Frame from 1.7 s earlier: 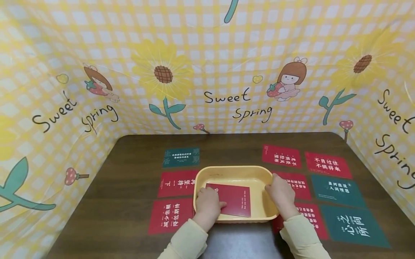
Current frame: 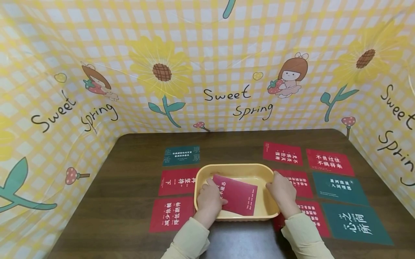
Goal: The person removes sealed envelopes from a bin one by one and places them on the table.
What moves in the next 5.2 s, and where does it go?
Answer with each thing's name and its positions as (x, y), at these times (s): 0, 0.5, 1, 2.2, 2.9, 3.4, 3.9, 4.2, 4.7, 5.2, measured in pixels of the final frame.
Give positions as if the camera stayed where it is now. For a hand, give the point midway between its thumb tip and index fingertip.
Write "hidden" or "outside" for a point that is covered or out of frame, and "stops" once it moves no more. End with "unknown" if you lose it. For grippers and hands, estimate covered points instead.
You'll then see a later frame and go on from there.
red envelope with small white text: (233, 195) (230, 177) (205, 152) (134, 166) (139, 164) (141, 162) stops
left hand: (212, 193) (208, 184) (180, 166) (110, 177) (112, 174) (114, 170) unknown

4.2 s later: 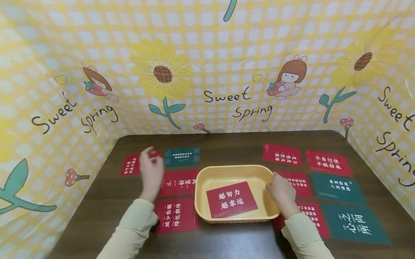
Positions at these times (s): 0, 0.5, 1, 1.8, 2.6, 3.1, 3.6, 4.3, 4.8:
red envelope with large white text 越努力越幸运: (231, 199) (231, 199) (231, 199) (232, 201) (233, 199) (239, 196) (234, 192) (173, 174) (148, 176)
left hand: (150, 153) (220, 188) (212, 196) (214, 200) (217, 188) (217, 182) (214, 185) (147, 174) (123, 180)

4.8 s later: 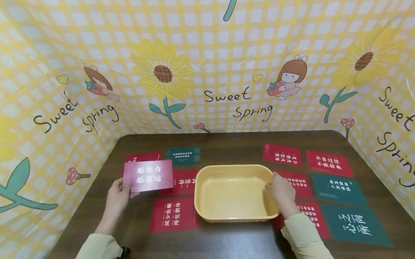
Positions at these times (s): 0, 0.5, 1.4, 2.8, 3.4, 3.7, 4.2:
red envelope with large white text 越努力越幸运: (148, 176) (136, 185) (136, 185) stops
left hand: (123, 179) (108, 188) (109, 188) (112, 191) stops

